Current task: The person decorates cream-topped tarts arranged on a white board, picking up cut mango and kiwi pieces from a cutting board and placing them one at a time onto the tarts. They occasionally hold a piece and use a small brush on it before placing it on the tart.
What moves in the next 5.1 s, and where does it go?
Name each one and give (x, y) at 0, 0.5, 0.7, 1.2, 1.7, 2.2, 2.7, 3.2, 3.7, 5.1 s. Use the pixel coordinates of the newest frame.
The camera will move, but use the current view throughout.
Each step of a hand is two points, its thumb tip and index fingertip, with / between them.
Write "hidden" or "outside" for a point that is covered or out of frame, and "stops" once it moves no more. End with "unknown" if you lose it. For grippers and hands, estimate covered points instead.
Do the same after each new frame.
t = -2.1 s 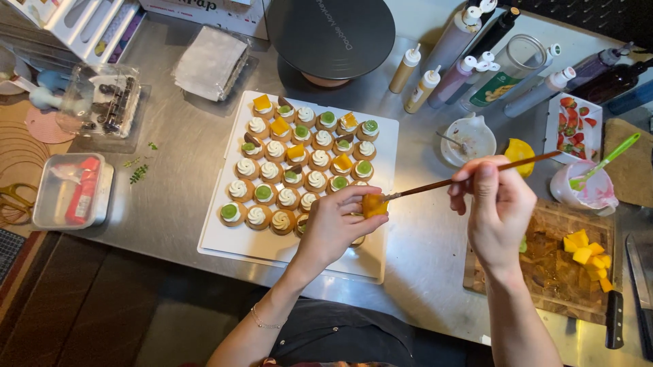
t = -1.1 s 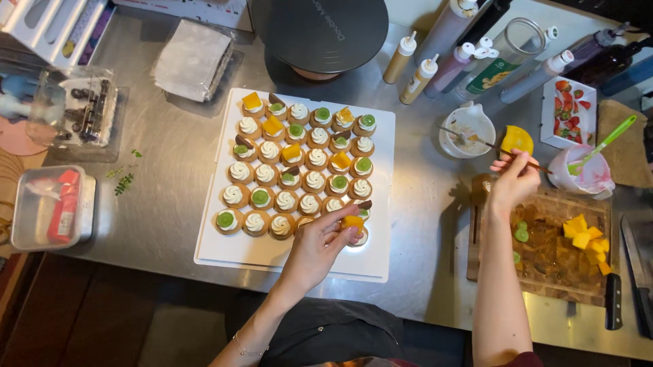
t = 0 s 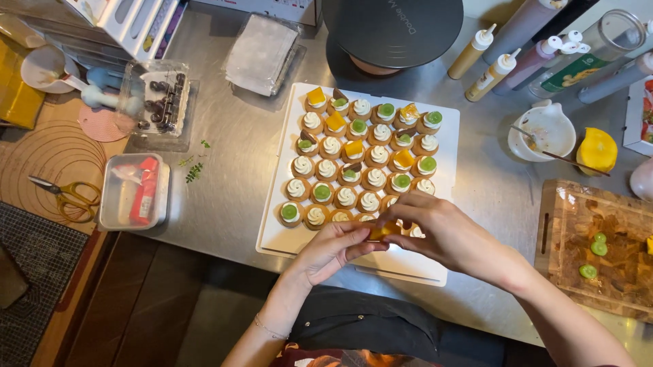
thin brown brush: (573, 163) (573, 163) (573, 163) (573, 163) (573, 163) (573, 163) (573, 163) (573, 163) (573, 163) outside
mango piece: (382, 230) (316, 152) (308, 158) (305, 159) (314, 163) stops
mango piece: hidden hidden hidden hidden hidden hidden hidden outside outside (568, 207)
left hand: (362, 232)/(378, 229) (216, 207)/(239, 195) (198, 212)/(222, 199) (206, 207)/(231, 197) (365, 184)/(382, 173) (594, 241)/(593, 235) (601, 249)/(599, 242) (619, 273)/(604, 250) outside (575, 209)/(567, 188)
right hand: (389, 242)/(381, 223) (314, 159)/(321, 145) (307, 162)/(312, 150) (302, 157)/(306, 138) outside outside outside outside outside outside

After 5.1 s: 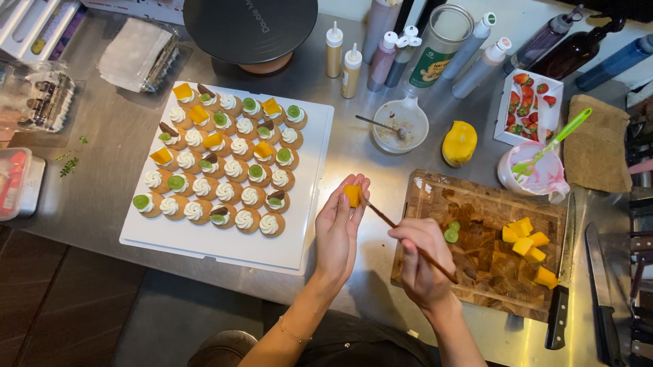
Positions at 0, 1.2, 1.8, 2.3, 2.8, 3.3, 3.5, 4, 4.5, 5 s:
thin brown brush: (406, 236) (435, 139) (441, 154) stops
mango piece: (352, 195) (309, 214) (225, 215) (265, 172) (240, 169) (240, 171) (249, 171) stops
mango piece: (545, 276) (545, 276) (545, 276) (545, 276) (545, 276) (545, 276) (545, 276) (545, 276) (573, 289) (571, 285)
left hand: (341, 194)/(353, 177) (292, 218)/(303, 204) (214, 229)/(221, 216) (148, 215)/(157, 195) (130, 199)/(131, 184) (129, 198)/(132, 186) (117, 196)/(123, 184) (230, 196)/(262, 191) (392, 242)/(404, 235) (436, 249)/(439, 238)
right hand: (411, 234)/(404, 227) (444, 135)/(433, 135) (207, 231)/(215, 214) (259, 180)/(266, 169) (238, 176)/(241, 166) (242, 176)/(240, 168) (226, 170)/(226, 156) (524, 301)/(517, 286) (578, 293)/(603, 276) (570, 285)/(582, 273)

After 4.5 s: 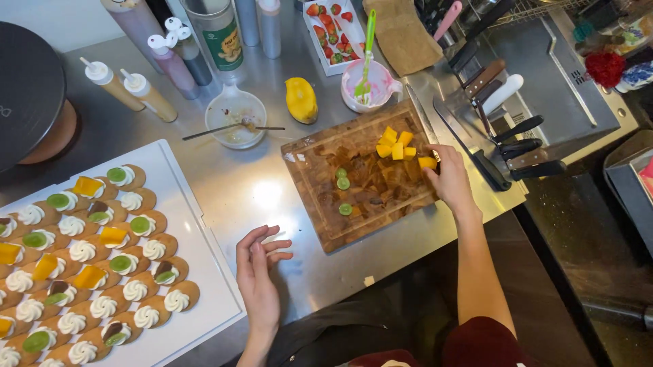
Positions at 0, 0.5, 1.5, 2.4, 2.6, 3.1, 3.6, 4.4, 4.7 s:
thin brown brush: (265, 127) (265, 127) (250, 109) (42, 331) (8, 346) (259, 116) (258, 145) stops
mango piece: (428, 163) (424, 160) (191, 292) (88, 359) outside outside outside (81, 332) (65, 313)
left hand: (254, 245)/(266, 228) (299, 220)/(299, 206) (187, 298)/(182, 279) outside/(77, 337) outside/(70, 353) outside outside outside outside
right hand: (427, 167)/(432, 144) (419, 165)/(419, 151) (246, 106)/(246, 105) (37, 337)/(69, 330) (15, 340)/(43, 340) (255, 105)/(255, 109) (166, 287)/(168, 275) outside/(46, 354) (32, 341)/(26, 330)

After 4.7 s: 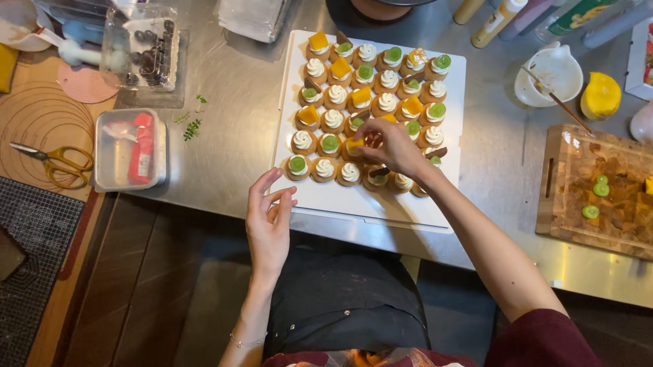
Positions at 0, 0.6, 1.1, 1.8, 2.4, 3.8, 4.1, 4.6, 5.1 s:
thin brown brush: (571, 114) (571, 114) (571, 114) (571, 114) (571, 114) outside (634, 155) outside (648, 157)
mango piece: outside outside outside outside outside (496, 167) (497, 156) (505, 152) (510, 159)
left hand: (290, 195)/(275, 170) (289, 190)/(279, 170) (402, 172)/(404, 149) outside outside (487, 171)/(487, 157) (487, 163)/(489, 147) (501, 157)/(499, 140) (506, 163)/(504, 147)
right hand: (358, 148)/(360, 138) (357, 151)/(355, 136) outside/(632, 216) outside outside outside outside/(642, 150) outside outside/(638, 152)

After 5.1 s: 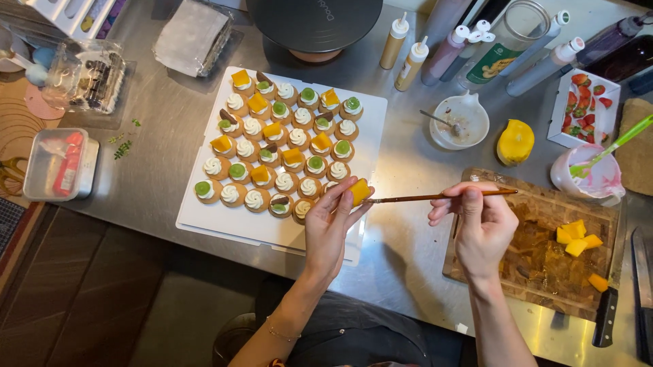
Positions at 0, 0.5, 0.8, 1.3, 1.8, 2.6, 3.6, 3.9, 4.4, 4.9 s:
thin brown brush: (441, 197) (486, 139) (495, 141) stops
mango piece: (358, 192) (351, 218) (332, 254) (334, 212) (308, 214) (330, 207) (333, 208) (331, 207) (334, 215) (334, 215)
left hand: (348, 195)/(357, 180) (343, 222)/(350, 208) (329, 260)/(332, 239) (323, 220)/(329, 202) (292, 222)/(292, 204) (312, 212)/(314, 201) (313, 211)/(316, 204) (313, 212)/(315, 204) (284, 263)/(288, 250) (378, 291)/(385, 268)
right hand: (473, 190)/(451, 191) (503, 130)/(494, 134) (401, 204)/(396, 201) (331, 220)/(338, 213) (306, 223)/(312, 216) (327, 214)/(331, 209) (329, 215)/(330, 206) (327, 217)/(330, 206) (390, 207)/(376, 205) (507, 269)/(497, 255)

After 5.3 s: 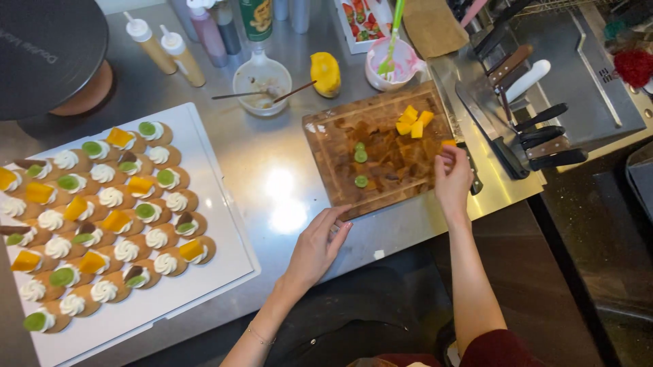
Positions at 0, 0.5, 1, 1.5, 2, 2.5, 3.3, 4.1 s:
thin brown brush: (293, 92) (293, 92) (293, 92) (293, 92) (288, 88) (289, 201) (290, 181) (164, 167)
mango piece: (426, 117) (426, 117) (427, 124) (394, 144) (282, 186) (234, 192) (220, 192) (115, 305)
left hand: (351, 228)/(349, 207) (371, 188)/(368, 175) (371, 186)/(370, 171) (384, 137)/(391, 131) (270, 188)/(278, 172) (213, 203)/(227, 180) (195, 204)/(202, 179) (114, 320)/(113, 293)
right hand: (440, 156)/(448, 146) (453, 101)/(450, 90) (432, 129)/(426, 115) (404, 147)/(392, 125) (290, 79)/(288, 82) (303, 198)/(293, 200) (316, 170)/(304, 181) (86, 344)/(64, 326)

